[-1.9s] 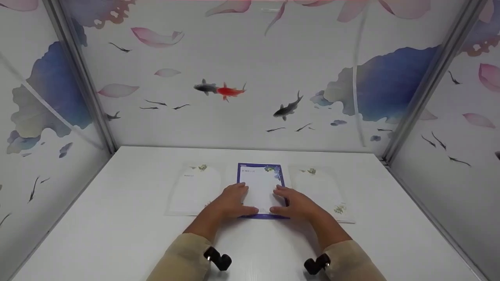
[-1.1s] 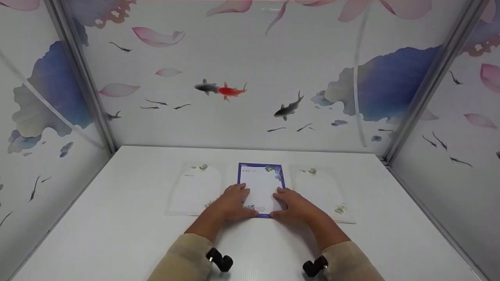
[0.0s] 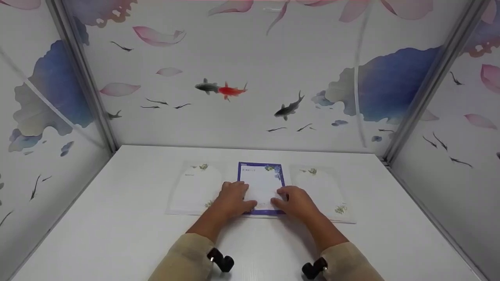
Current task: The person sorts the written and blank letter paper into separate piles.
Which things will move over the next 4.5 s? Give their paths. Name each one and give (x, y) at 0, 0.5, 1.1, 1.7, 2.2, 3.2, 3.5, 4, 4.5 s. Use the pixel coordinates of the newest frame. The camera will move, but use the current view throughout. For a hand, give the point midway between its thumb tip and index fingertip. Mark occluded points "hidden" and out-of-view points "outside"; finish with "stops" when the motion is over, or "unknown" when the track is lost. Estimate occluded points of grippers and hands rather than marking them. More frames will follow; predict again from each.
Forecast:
blue-bordered written letter paper: (262, 188) (263, 190) (261, 188) (237, 181) (207, 185) (201, 188) stops
left hand: (256, 193) (247, 186) (244, 186) (219, 180) (189, 180) (182, 176) (204, 173) (239, 175) (252, 177)
right hand: (278, 196) (288, 191) (289, 191) (265, 189) (234, 191) (229, 187) (248, 181) (281, 180) (288, 181)

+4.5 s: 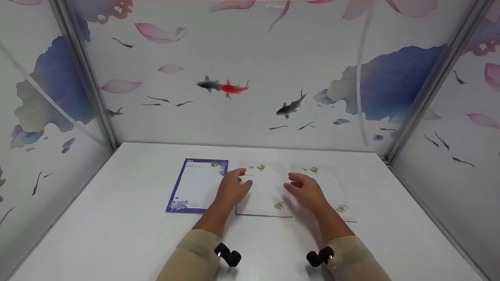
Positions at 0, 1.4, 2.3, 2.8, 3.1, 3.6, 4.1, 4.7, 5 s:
cream floral written letter paper: (264, 188) (265, 188) (263, 186) (263, 186) (263, 181) (263, 178) (252, 175) (225, 177) (209, 178)
left hand: (253, 175) (261, 198) (257, 197) (246, 181) (245, 180) (243, 178) (231, 175) (204, 176) (189, 176)
right hand: (290, 180) (276, 200) (280, 200) (286, 187) (291, 185) (290, 183) (280, 181) (251, 183) (237, 184)

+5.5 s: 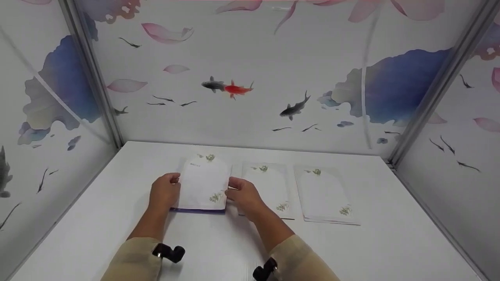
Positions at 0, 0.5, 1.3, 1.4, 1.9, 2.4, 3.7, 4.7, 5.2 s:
left hand: (184, 179) (183, 178) (224, 173) (230, 173) (251, 174) (260, 185) (262, 201) (256, 191) (249, 188)
right hand: (231, 185) (231, 186) (266, 177) (273, 177) (293, 179) (287, 189) (281, 204) (288, 194) (294, 192)

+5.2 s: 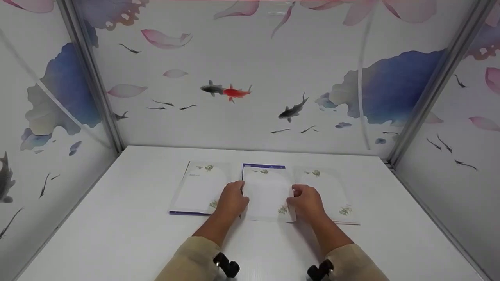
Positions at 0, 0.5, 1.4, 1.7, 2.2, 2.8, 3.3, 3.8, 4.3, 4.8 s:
cream floral blank letter paper: (267, 194) (266, 194) (294, 187) (318, 189) (325, 195) stops
blue-bordered blank letter paper: (264, 166) (264, 166) (264, 166) (264, 166) (264, 166) (264, 166) (264, 166) (264, 166) (264, 166) (270, 189)
left hand: (249, 190) (248, 194) (272, 187) (294, 191) (304, 195) (306, 193) (266, 178) (245, 176) (255, 187) (261, 201)
right hand: (293, 193) (293, 198) (321, 188) (344, 192) (352, 198) (344, 190) (302, 185) (283, 182) (280, 190) (277, 205)

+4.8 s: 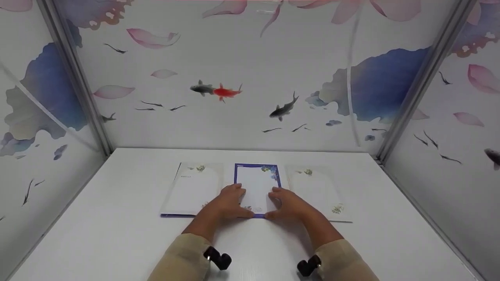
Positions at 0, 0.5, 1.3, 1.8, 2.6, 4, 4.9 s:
blue-bordered blank letter paper: (259, 190) (258, 190) (259, 188) (260, 189) (262, 182) (316, 189) (318, 194)
left hand: (254, 200) (254, 201) (253, 196) (250, 189) (244, 183) (295, 191) (301, 197)
right hand: (270, 204) (270, 205) (272, 200) (277, 191) (290, 183) (344, 188) (347, 189)

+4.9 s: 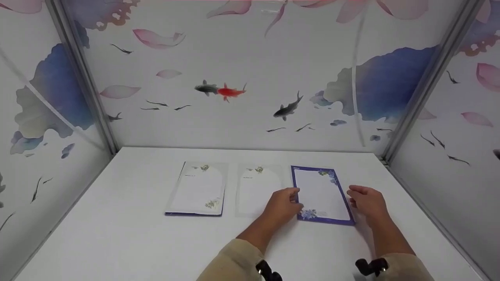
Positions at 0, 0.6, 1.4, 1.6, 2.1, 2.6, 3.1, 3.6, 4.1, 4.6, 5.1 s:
cream floral written letter paper: (259, 190) (259, 190) (259, 190) (259, 190) (259, 190) (261, 190) (262, 191) (263, 191) (263, 185) (248, 182) (216, 179)
left hand: (305, 197) (283, 184) (241, 178) (244, 181) (255, 200) (257, 203) (258, 203) (252, 193) (244, 185) (230, 180) (196, 182)
right hand: (351, 190) (319, 181) (284, 178) (283, 182) (276, 204) (276, 206) (276, 207) (283, 195) (289, 187) (275, 186) (243, 187)

